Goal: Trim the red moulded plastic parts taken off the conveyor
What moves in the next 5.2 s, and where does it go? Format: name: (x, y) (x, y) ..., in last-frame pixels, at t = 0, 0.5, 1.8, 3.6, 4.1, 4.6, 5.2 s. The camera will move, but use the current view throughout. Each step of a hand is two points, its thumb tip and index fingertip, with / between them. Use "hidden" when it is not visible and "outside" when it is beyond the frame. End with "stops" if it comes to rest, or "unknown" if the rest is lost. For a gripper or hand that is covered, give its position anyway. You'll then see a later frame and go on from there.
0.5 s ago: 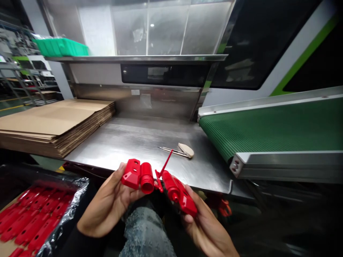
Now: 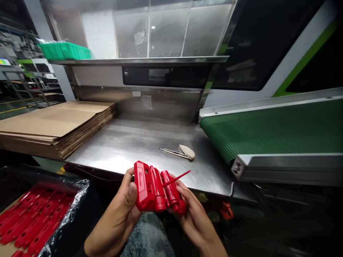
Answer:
red moulded plastic part: (149, 188) (148, 205) (124, 193) hidden hidden hidden (122, 244)
red moulded plastic part: (174, 192) (184, 188) (168, 165) (167, 161) stops
thin red plastic sprue: (166, 188) (171, 200) (144, 191) hidden hidden hidden hidden
slim metal trimming knife: (175, 153) (175, 153) (175, 153) (175, 153) (174, 153) (174, 142) (151, 237)
left hand: (135, 177)/(144, 164) (135, 206)/(140, 188) (131, 182)/(135, 176) unknown
right hand: (178, 187)/(174, 177) (190, 192)/(188, 171) (168, 158)/(170, 151) unknown

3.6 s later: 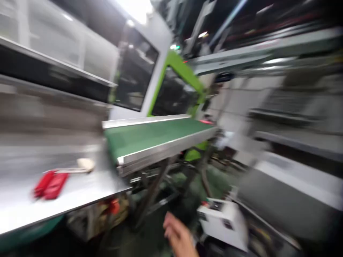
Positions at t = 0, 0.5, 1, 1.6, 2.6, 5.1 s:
slim metal trimming knife: (70, 171) (74, 167) (79, 154) outside outside outside
right hand: (176, 183)/(177, 177) (57, 164)/(61, 161) (36, 155)/(42, 149) outside unknown

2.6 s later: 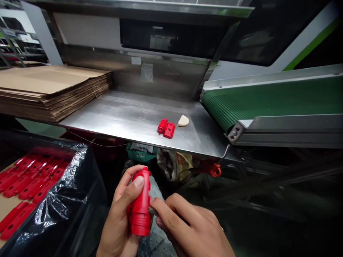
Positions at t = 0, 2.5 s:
red moulded plastic part: (140, 203) (148, 199)
slim metal trimming knife: (153, 210) (162, 210)
left hand: (141, 174)/(142, 166) (150, 171)/(151, 169)
right hand: (161, 219)/(148, 199) (152, 236)/(161, 195)

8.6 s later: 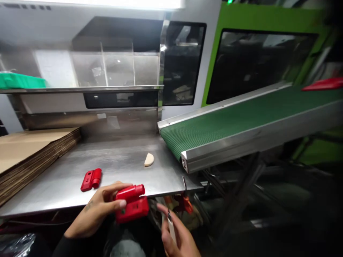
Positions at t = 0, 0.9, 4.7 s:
red moulded plastic part: (131, 202) outside outside
slim metal trimming knife: (171, 225) outside (123, 175)
left hand: (127, 198)/(134, 185) (89, 238)/(100, 225) outside/(84, 244)
right hand: (161, 235)/(155, 204) outside (143, 156)/(148, 154)

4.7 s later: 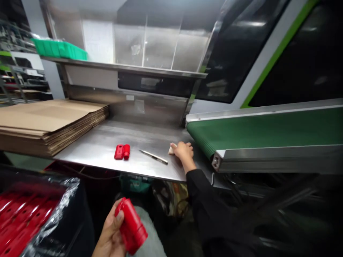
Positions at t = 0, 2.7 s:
red moulded plastic part: (131, 225) (125, 253)
beige half-round sponge: (172, 150) (136, 218)
left hand: (125, 211)/(121, 202) (101, 217)/(142, 204)
right hand: (171, 145)/(175, 144) (147, 233)/(144, 214)

